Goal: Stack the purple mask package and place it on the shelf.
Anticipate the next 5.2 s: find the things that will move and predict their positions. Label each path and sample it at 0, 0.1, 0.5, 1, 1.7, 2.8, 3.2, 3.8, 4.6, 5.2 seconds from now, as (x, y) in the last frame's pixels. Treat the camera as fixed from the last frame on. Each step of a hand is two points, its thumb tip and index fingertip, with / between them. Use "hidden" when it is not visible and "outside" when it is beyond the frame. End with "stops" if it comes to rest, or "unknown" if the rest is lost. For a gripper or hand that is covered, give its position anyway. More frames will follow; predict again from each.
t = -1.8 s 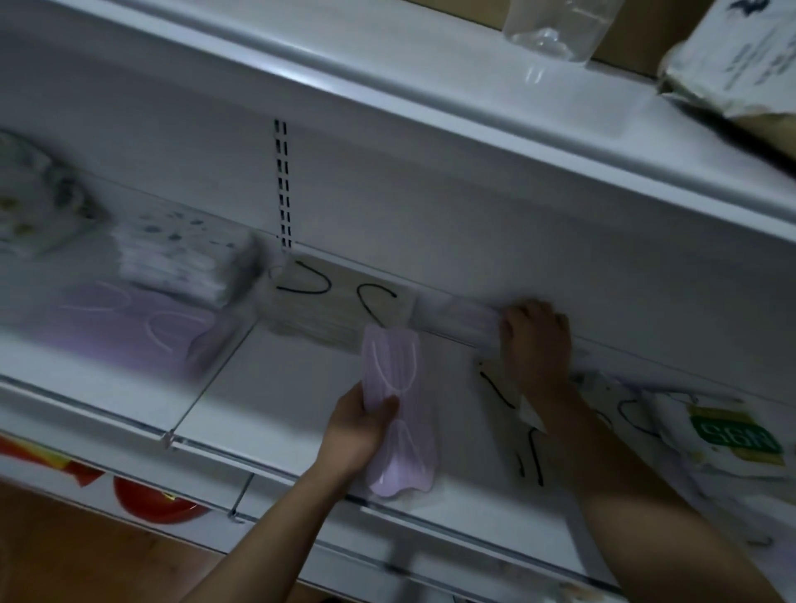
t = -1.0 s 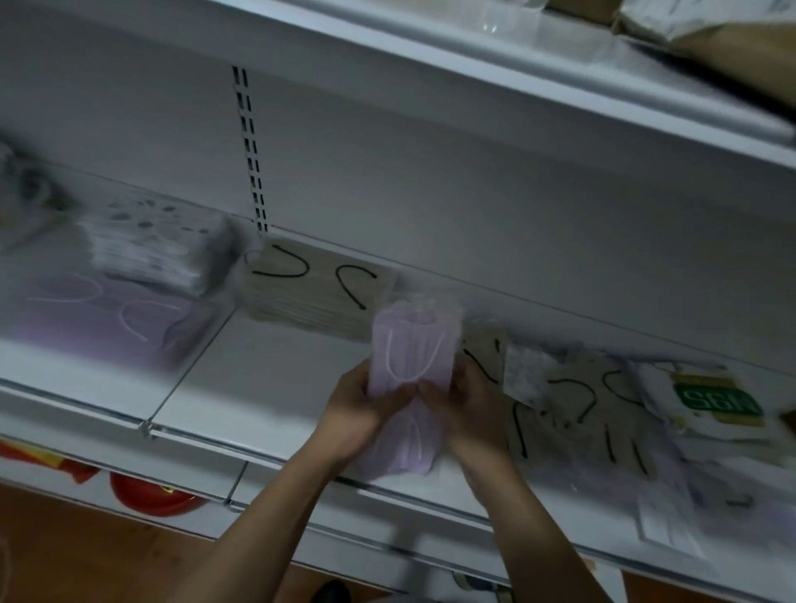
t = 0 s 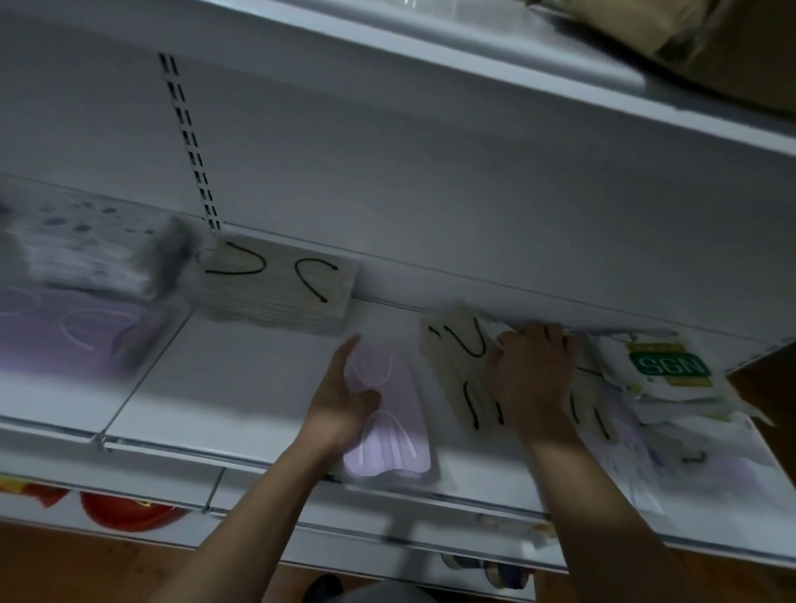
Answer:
purple mask packs: (386, 413) (388, 419) (394, 436) (370, 449) (385, 316) (259, 363) (63, 407) (6, 353) (44, 312) (43, 314)
white patterned mask packs: (500, 338) (493, 334) (390, 388) (399, 386) (463, 346) (375, 348) (195, 367) (176, 349) (203, 370) (203, 370)
beige mask packs with black loops: (470, 370) (470, 370) (441, 364) (475, 367) hidden (478, 365) stops
left hand: (370, 397)/(365, 340) (372, 400)/(395, 378) (389, 331)/(411, 364) (381, 366)/(381, 389) (386, 352)/(409, 347) (262, 371)/(253, 351) (79, 420)/(66, 416) (2, 353)/outside outside outside
right hand: (507, 354)/(509, 362) (505, 336)/(503, 339) (418, 416)/(418, 404) (488, 452)/(473, 412) (466, 342)/(475, 334) (379, 352)/(374, 341) (211, 371)/(209, 347) (177, 345)/(195, 310) (92, 313)/(139, 296) (70, 335)/(136, 304)

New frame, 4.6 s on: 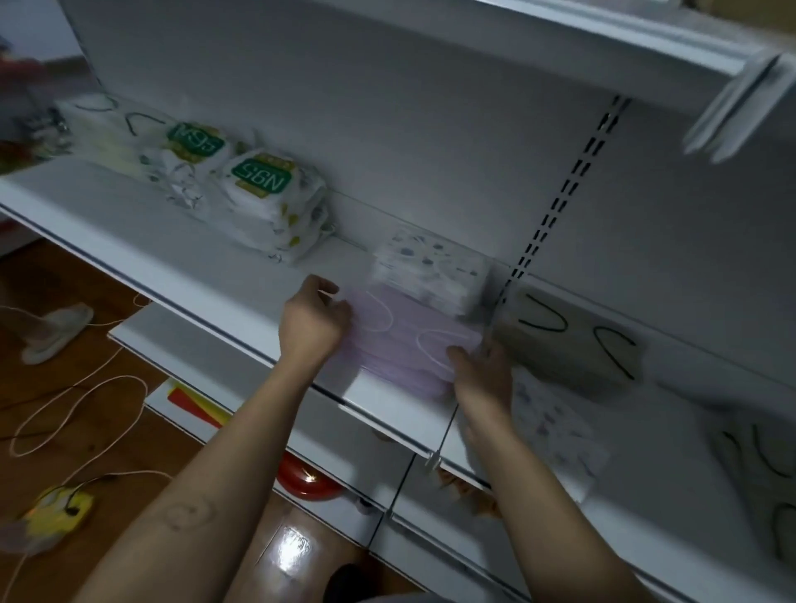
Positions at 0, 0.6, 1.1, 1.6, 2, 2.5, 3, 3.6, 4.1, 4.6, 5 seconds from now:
white patterned mask packs: (553, 429) (553, 429) (570, 434) (567, 438) (616, 435) (614, 434) (473, 280) (433, 263) (456, 264) (480, 274) (480, 274)
left hand: (341, 304)/(336, 294) (351, 313)/(319, 290) (561, 441)/(534, 375) (565, 436)/(503, 362) (568, 436)/(558, 397) (582, 432)/(574, 414) (445, 257)/(418, 240) (406, 239)/(392, 218) (443, 241)/(440, 228) (761, 530)/(737, 483) (793, 529)/(763, 512)
right hand: (452, 346)/(471, 334) (439, 363)/(470, 342) (616, 472)/(647, 460) (597, 436)/(597, 441) (647, 462)/(676, 435) (646, 465)/(662, 444) (516, 298)/(539, 284) (467, 267)/(487, 253) (493, 283)/(515, 268) outside outside

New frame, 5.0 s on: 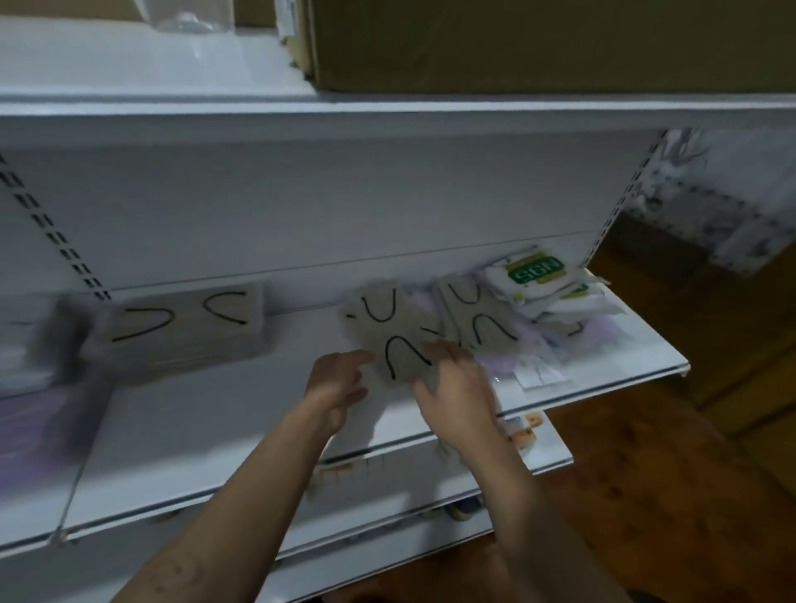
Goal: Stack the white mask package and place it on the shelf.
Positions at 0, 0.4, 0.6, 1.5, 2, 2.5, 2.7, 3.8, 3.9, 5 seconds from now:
beige mask packs with black loops: (393, 331) (379, 331) (346, 340) (389, 357) (383, 369) (376, 353) (382, 367) (372, 330) (362, 320) (288, 332)
left hand: (370, 357)/(365, 357) (378, 321)/(379, 324) (348, 325)/(344, 322) (341, 344)/(362, 342) (377, 324)/(377, 328) (373, 331)/(361, 323) (380, 339)/(361, 338) (391, 322)/(364, 308) (378, 323)/(364, 303) (302, 333)/(280, 323)
right hand: (419, 379)/(425, 350) (389, 336)/(397, 314) (350, 340)/(360, 308) (407, 325)/(400, 292) (391, 349)/(383, 326) (453, 345)/(459, 314) (455, 342)/(441, 308) (399, 337)/(401, 279) (388, 328)/(389, 282) (296, 358)/(303, 332)

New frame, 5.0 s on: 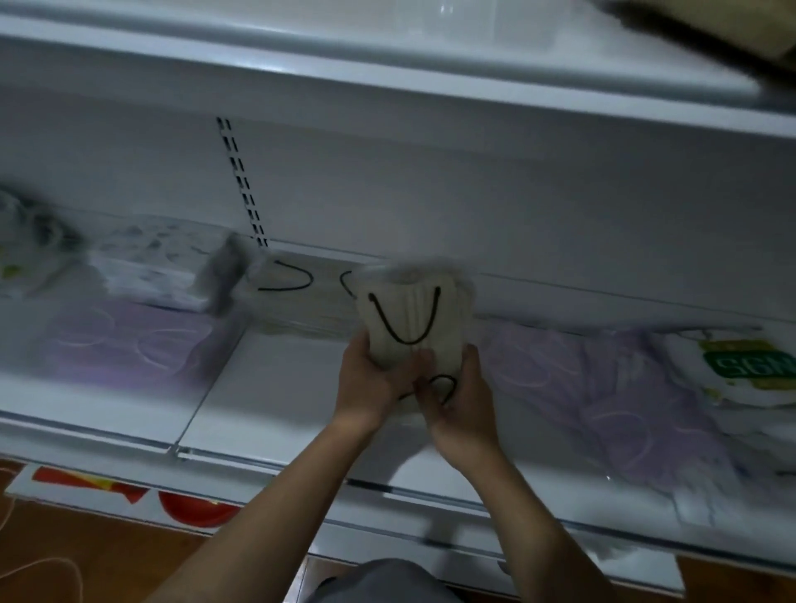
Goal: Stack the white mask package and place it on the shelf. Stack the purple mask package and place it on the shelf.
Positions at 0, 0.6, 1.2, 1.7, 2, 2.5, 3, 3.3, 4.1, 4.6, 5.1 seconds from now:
beige mask packs with black loops: (414, 342) (333, 300) (326, 277) (319, 277) stops
purple mask packs: (572, 392) (572, 392) (572, 392) (572, 392) (572, 392) (572, 392) (572, 392) (567, 378) (545, 374) (483, 384) (500, 392)
left hand: (431, 352)/(410, 331) (268, 286)/(257, 278) (296, 299)/(246, 257) (284, 288)/(237, 257) (278, 284)/(231, 257) (402, 328)/(391, 303) (537, 356)/(488, 344) (549, 346)/(542, 343) (602, 376)/(569, 352) (502, 372)/(486, 359) (493, 340)/(521, 359)
right hand: (415, 374)/(433, 353) (386, 316)/(396, 304) (379, 269)/(398, 265) (364, 291)/(407, 272) (363, 284)/(402, 266) (449, 351)/(483, 319) (647, 427)/(663, 425) (640, 443)/(646, 438) (612, 415)/(596, 384) (589, 435)/(604, 392) (526, 452)/(524, 384)

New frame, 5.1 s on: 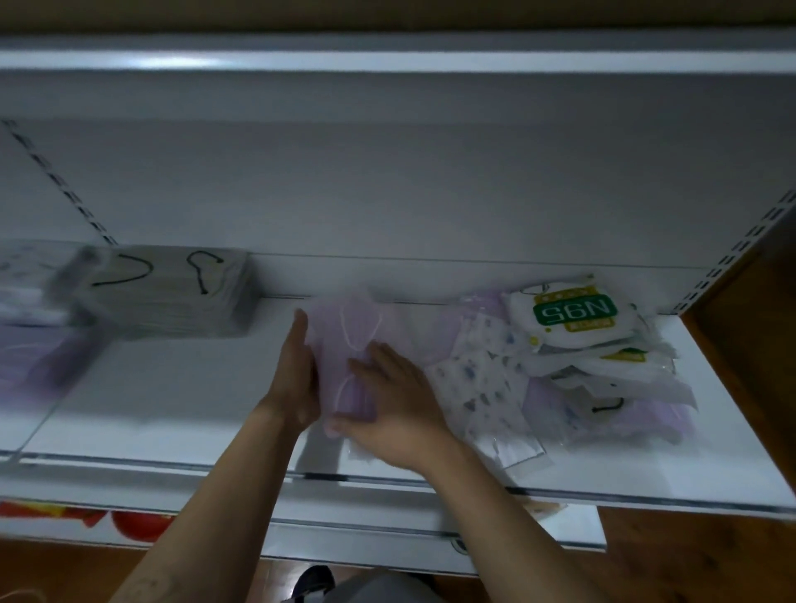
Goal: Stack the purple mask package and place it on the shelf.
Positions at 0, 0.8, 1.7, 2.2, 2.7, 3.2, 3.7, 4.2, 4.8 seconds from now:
purple mask packs: (352, 367) (318, 323) (306, 335) (291, 320) (92, 340) outside (24, 338) (26, 338) (19, 339)
left hand: (314, 315)/(358, 332) (312, 318)/(312, 298) (283, 352)/(256, 316) (260, 332)/(251, 315) (20, 330)/(23, 321) outside outside outside (29, 330)/(40, 319)
right hand: (330, 416)/(346, 354) (308, 351)/(355, 301) (274, 363)/(316, 322) (249, 355)/(281, 327) (115, 360)/(124, 328) outside/(16, 346) (14, 338)/(15, 355) (11, 340)/(65, 330) (157, 364)/(181, 333)

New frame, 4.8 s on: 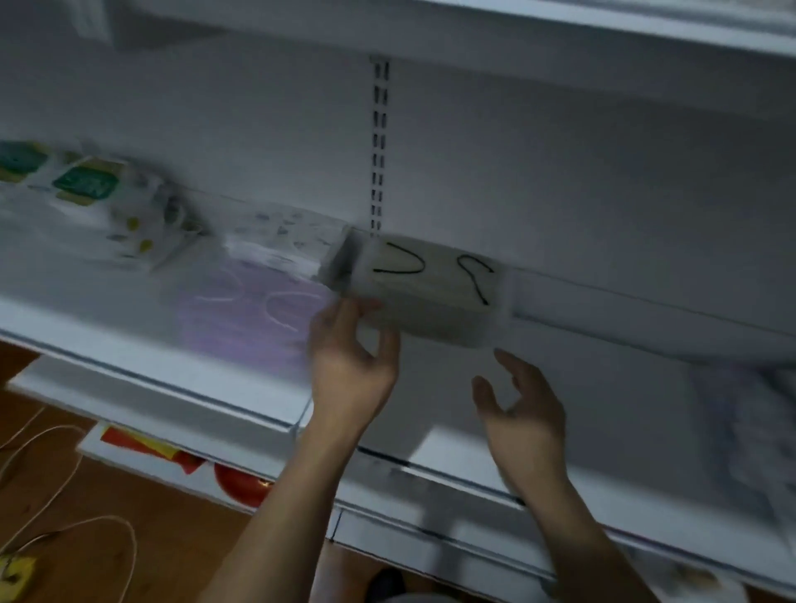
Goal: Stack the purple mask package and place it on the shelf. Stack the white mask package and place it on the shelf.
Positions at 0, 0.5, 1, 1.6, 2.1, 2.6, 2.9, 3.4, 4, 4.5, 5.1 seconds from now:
white patterned mask packs: outside outside outside (784, 488) (773, 493) (678, 453) (673, 390) (672, 424) (547, 396) (362, 317) (289, 232)
single purple mask pack: hidden hidden hidden hidden (670, 505) (665, 423) (716, 436) (716, 436) (716, 436) (716, 436) hidden
left hand: (384, 318)/(380, 307) (709, 510)/(681, 474) (771, 466)/(746, 464) (760, 489)/(735, 448) (742, 477)/(712, 452) (660, 443)/(664, 433) (666, 399)/(640, 371) (643, 424)/(635, 395) (470, 375)/(447, 357) (286, 321)/(270, 308) (252, 207)/(234, 206)
right hand: (479, 377)/(494, 347) (791, 551)/outside (795, 529)/(787, 503) (770, 476)/(768, 450) (774, 476)/(773, 462) outside (722, 435)/(731, 367) (654, 429)/(674, 414) (565, 421)/(581, 390) (415, 315)/(438, 287) (324, 226)/(331, 228)

